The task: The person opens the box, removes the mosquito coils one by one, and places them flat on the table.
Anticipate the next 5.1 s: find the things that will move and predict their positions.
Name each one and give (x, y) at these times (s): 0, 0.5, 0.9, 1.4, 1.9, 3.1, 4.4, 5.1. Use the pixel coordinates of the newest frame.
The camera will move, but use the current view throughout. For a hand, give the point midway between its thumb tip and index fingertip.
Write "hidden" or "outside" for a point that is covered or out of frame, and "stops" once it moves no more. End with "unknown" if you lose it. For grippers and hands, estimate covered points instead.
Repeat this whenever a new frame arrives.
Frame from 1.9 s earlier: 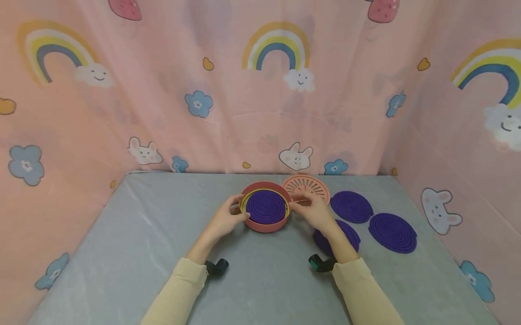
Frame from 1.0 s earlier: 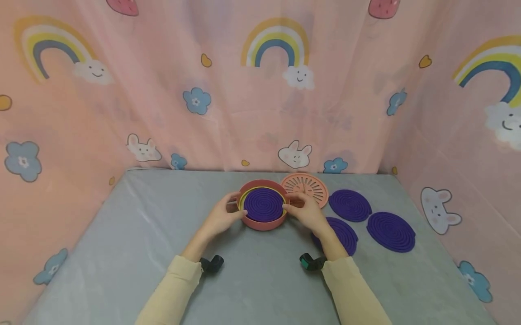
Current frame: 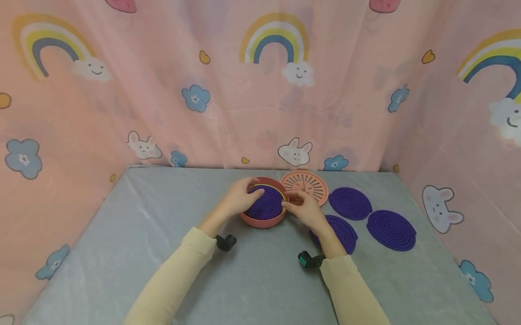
purple mosquito coil: (264, 203) (264, 203) (264, 203) (265, 203) (264, 203) (263, 202) (224, 185) (190, 191)
left hand: (269, 186) (273, 185) (273, 187) (274, 189) (273, 189) (270, 191) (227, 174) (193, 181)

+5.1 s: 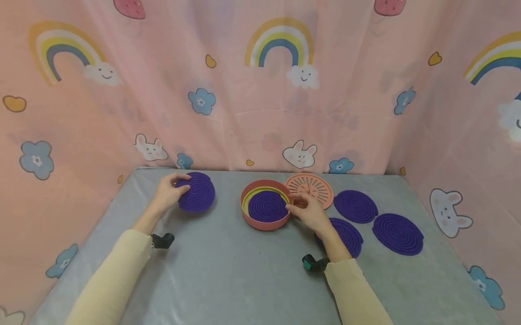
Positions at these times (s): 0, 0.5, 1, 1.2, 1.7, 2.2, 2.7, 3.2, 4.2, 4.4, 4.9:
purple mosquito coil: (195, 192) (184, 203) stops
left hand: (198, 182) (185, 194) (182, 195) (180, 195) (194, 187) (221, 181) (248, 181) (269, 184) (275, 189) stops

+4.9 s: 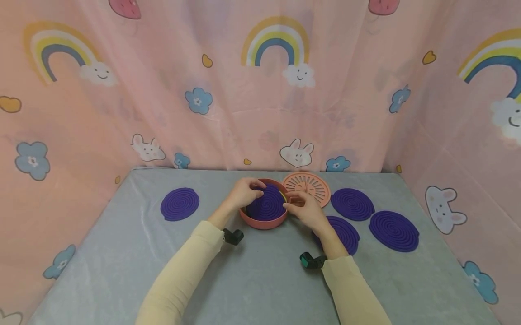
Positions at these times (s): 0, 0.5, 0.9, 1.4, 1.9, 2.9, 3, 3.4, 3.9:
purple mosquito coil: (265, 203) (265, 202) (265, 199) (258, 192) (237, 185) (218, 199) stops
left hand: (272, 189) (271, 192) (270, 187) (260, 180) (238, 174) (219, 188) stops

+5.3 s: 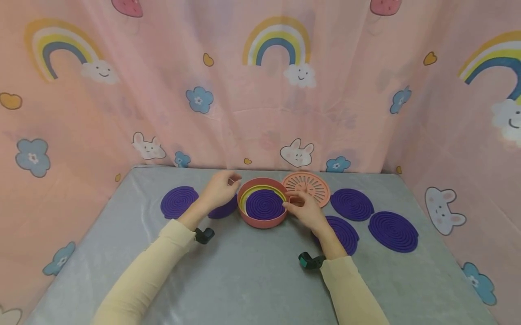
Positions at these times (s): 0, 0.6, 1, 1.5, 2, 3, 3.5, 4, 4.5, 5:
purple mosquito coil: (265, 205) (265, 205) (265, 205) (265, 205) (264, 202) (263, 199) (258, 193) (240, 198) (215, 207) (201, 222)
left hand: (249, 180) (270, 183) (275, 186) (275, 189) (273, 188) (271, 186) (263, 179) (244, 184) (217, 195) (203, 207)

